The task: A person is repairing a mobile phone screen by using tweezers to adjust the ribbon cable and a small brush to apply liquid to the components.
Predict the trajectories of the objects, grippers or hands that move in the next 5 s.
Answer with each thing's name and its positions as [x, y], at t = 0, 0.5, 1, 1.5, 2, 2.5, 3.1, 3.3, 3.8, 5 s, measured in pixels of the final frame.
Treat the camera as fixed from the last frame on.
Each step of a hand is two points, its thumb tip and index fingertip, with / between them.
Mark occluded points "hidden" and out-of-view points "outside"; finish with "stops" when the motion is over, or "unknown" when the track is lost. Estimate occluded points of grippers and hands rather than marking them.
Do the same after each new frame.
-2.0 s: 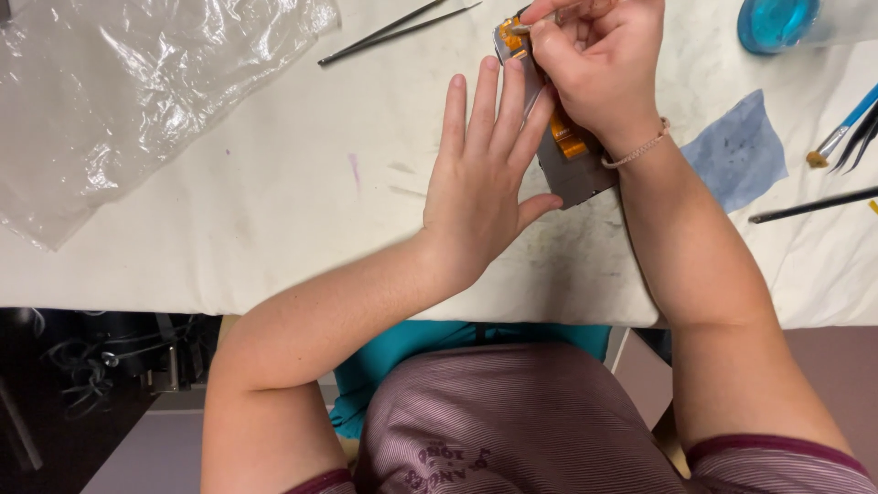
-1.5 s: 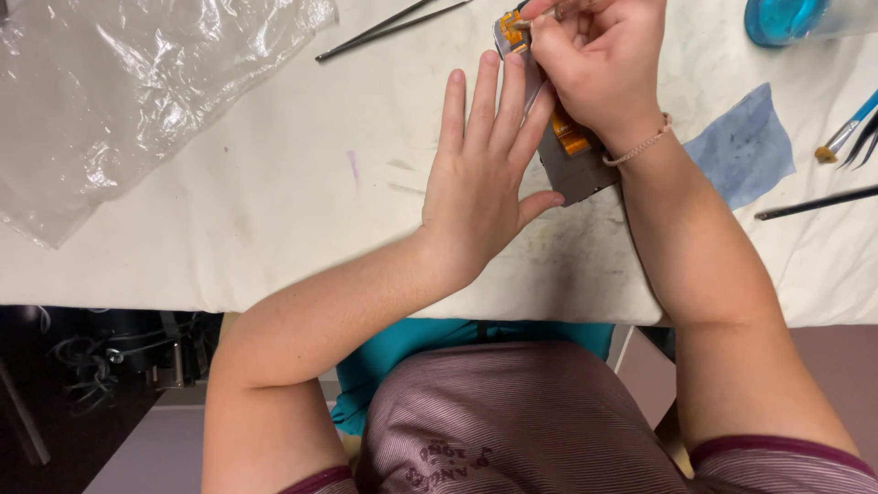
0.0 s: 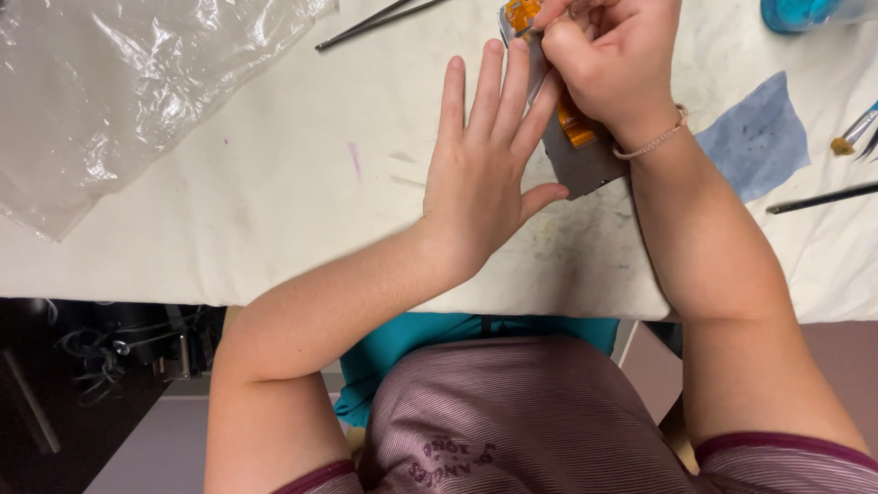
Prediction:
small brush with clear glittery handle: [569, 11] [629, 7] outside outside outside outside outside hidden hidden outside
right hand: [563, 21]/[544, 27] [565, 24]/[535, 19] outside outside outside outside outside/[583, 19] outside/[584, 7] outside/[585, 19] outside/[600, 36]

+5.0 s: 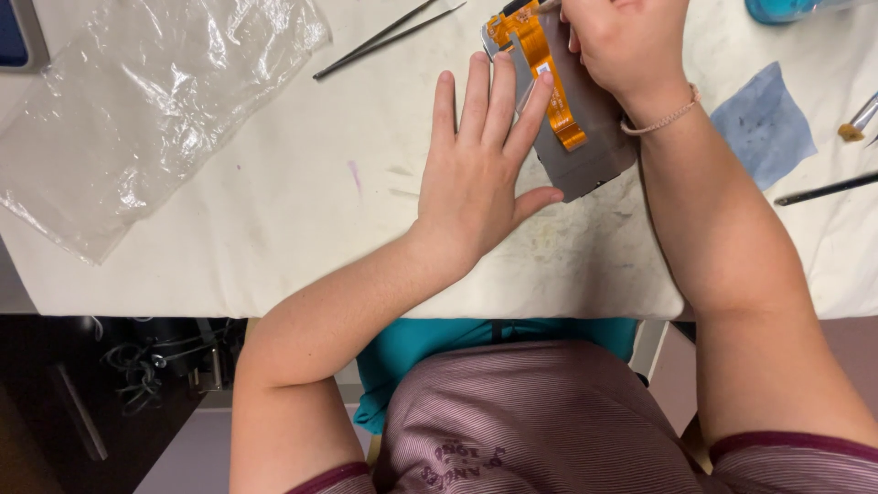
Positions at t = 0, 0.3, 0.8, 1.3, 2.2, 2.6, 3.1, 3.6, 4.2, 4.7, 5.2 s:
small brush with clear glittery handle: [550, 7] [550, 8] [551, 3] [548, 7] [571, 6] [577, 4] [580, 7] [577, 7] outside outside outside
right hand: [581, 1]/[583, 43] outside/[562, 13] outside/[549, 1] [565, 3]/[541, 8] [547, 10]/[519, 15] [561, 20]/[535, 24] [559, 21]/[536, 30] [564, 17]/[542, 30] [567, 8]/[542, 11] [578, 15]/[553, 24] [576, 25]/[553, 36]

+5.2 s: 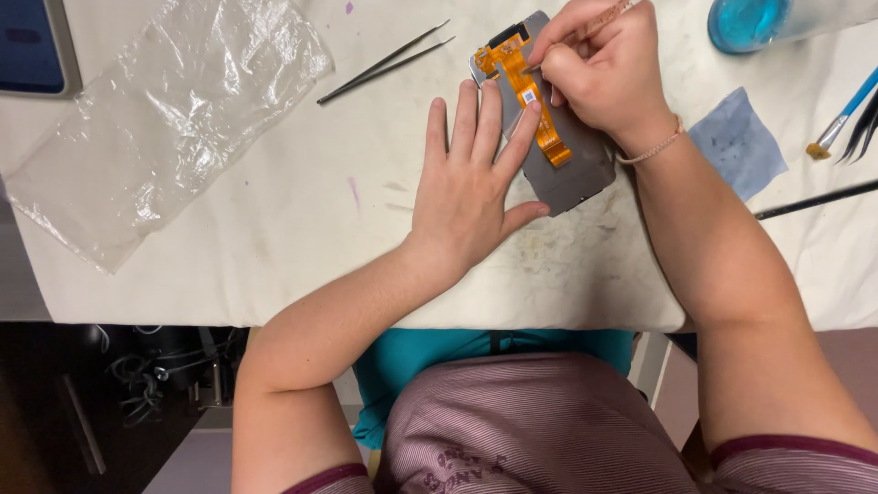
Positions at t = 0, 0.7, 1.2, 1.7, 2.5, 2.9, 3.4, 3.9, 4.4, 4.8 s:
small brush with clear glittery handle: [601, 21] [589, 30] [586, 35] [589, 42] [607, 54] [610, 48] [607, 50] [601, 56] [607, 60] [627, 61]
left hand: [550, 210]/[532, 105] [551, 211]/[535, 103] [549, 210]/[534, 105] [551, 210]/[533, 105] [549, 211]/[538, 101] [542, 232]/[543, 101] [527, 239]/[555, 130] [525, 228]/[557, 128] [525, 225]/[557, 133] [527, 223]/[557, 136]
right hand: [557, 56]/[536, 65] [552, 58]/[528, 63] [549, 60]/[526, 68] [554, 72]/[529, 80] [561, 80]/[543, 89] [569, 71]/[546, 79] [573, 73]/[549, 78] [562, 77]/[540, 87] [562, 89]/[543, 98] [563, 89]/[546, 96]

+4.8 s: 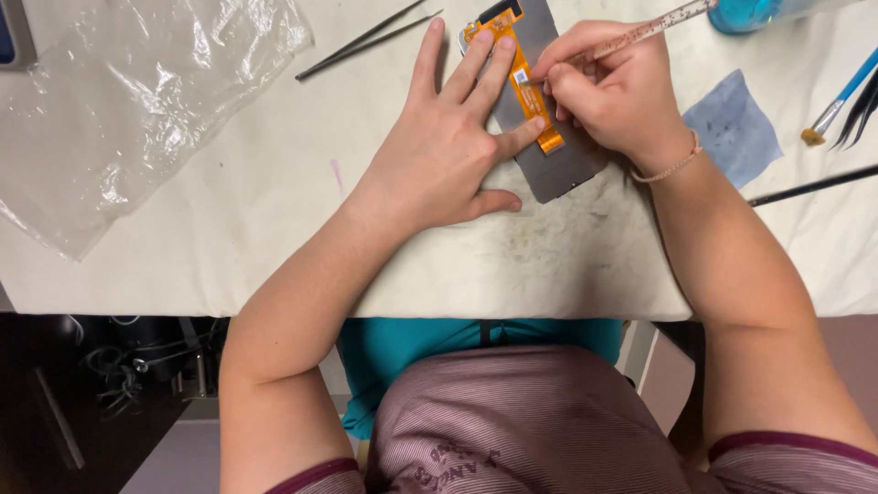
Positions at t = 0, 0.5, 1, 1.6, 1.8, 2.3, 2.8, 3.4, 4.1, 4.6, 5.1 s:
small brush with clear glittery handle: [626, 40] [616, 45] [615, 40] [623, 43] [625, 45] [631, 65] [632, 67] [630, 79] [636, 75] [627, 76] [626, 79]
left hand: [519, 210]/[551, 119] [518, 212]/[549, 119] [516, 210]/[550, 119] [515, 233]/[562, 133] [519, 242]/[560, 132] [519, 248]/[559, 133] [508, 244]/[562, 138] [506, 240]/[561, 134] [506, 241]/[562, 136] [507, 240]/[560, 136] [487, 189]/[557, 128]
right hand: [558, 70]/[540, 76] [556, 81]/[534, 88] [563, 76]/[542, 86] [569, 75]/[547, 83] [569, 80]/[550, 87] [566, 86]/[548, 93] [567, 96]/[546, 103] [567, 102]/[546, 112] [574, 96]/[549, 103] [579, 105]/[558, 112] [580, 111]/[562, 119]

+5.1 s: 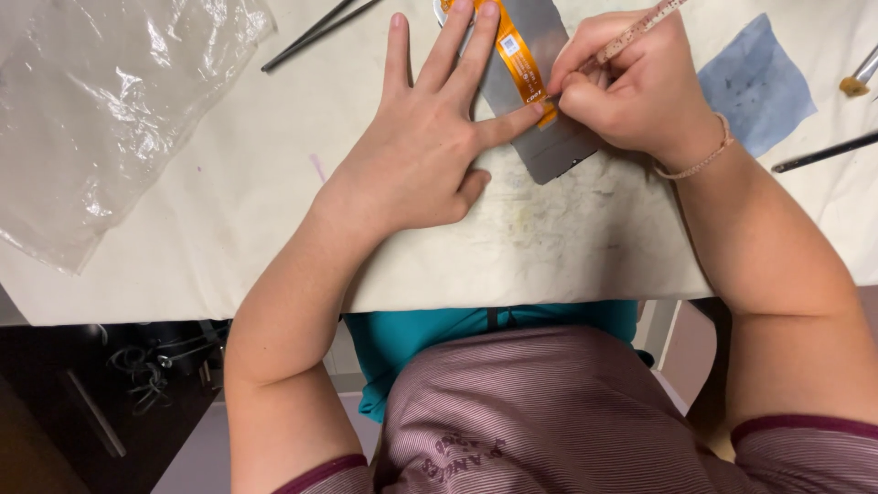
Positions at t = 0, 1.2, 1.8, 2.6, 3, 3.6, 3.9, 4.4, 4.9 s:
small brush with clear glittery handle: [626, 38] [623, 52] [632, 49] [623, 30] [595, 31] [593, 8] outside outside outside
phone screen with orange ribbon cable: [525, 70] [527, 70] [528, 70] [525, 81] [516, 78] [532, 95] [529, 90] stops
long black tweezers: [322, 29] [322, 29] [322, 29] [322, 29] [288, 13] stops
left hand: [476, 175]/[548, 102] [472, 181]/[535, 94] [470, 179]/[534, 94] [432, 86]/outside [455, 29]/[432, 4] outside/[436, 7] [417, 11]/[427, 4] [466, 54]/[441, 5] [465, 51]/outside
right hand: [575, 79]/[554, 91] [573, 97]/[556, 113] [577, 97]/[556, 110] [559, 7]/outside [544, 39]/[499, 16] [517, 11]/outside outside outside outside

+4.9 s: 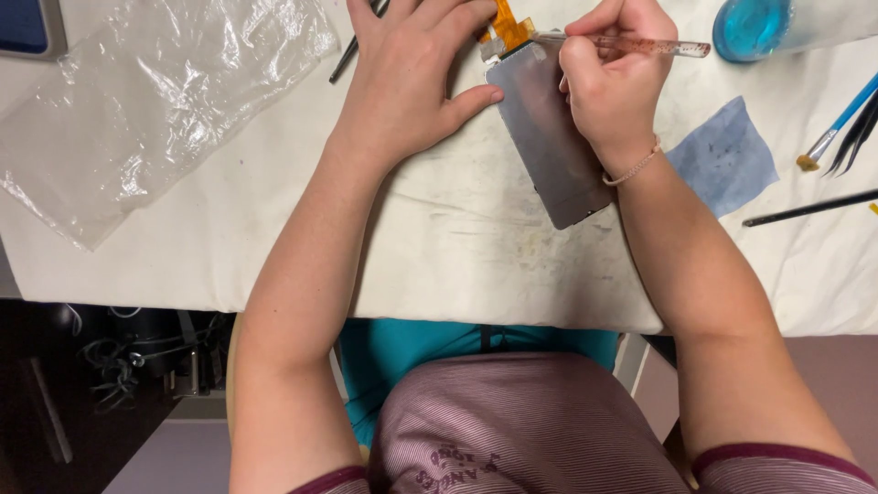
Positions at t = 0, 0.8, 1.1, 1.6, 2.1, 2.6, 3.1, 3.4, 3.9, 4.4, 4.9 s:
small brush with clear glittery handle: [621, 44] [618, 42] [612, 39] [610, 40] [605, 46] [609, 46] [601, 51] [597, 58] [585, 56] [574, 57] [561, 56]
left hand: [505, 92]/[494, 17] [522, 91]/[494, 12] [520, 93]/[490, 15] [506, 99]/[484, 24] stops
right hand: [578, 45]/[576, 43] [577, 36]/[580, 37] [574, 36]/[577, 32] [572, 34]/[573, 32] [566, 38]/[567, 36] [569, 44]/[571, 45] [559, 46]/[561, 50] [557, 56]/[557, 58] [548, 57]/[546, 58] [528, 53]/[533, 56] [519, 43]/[519, 44]

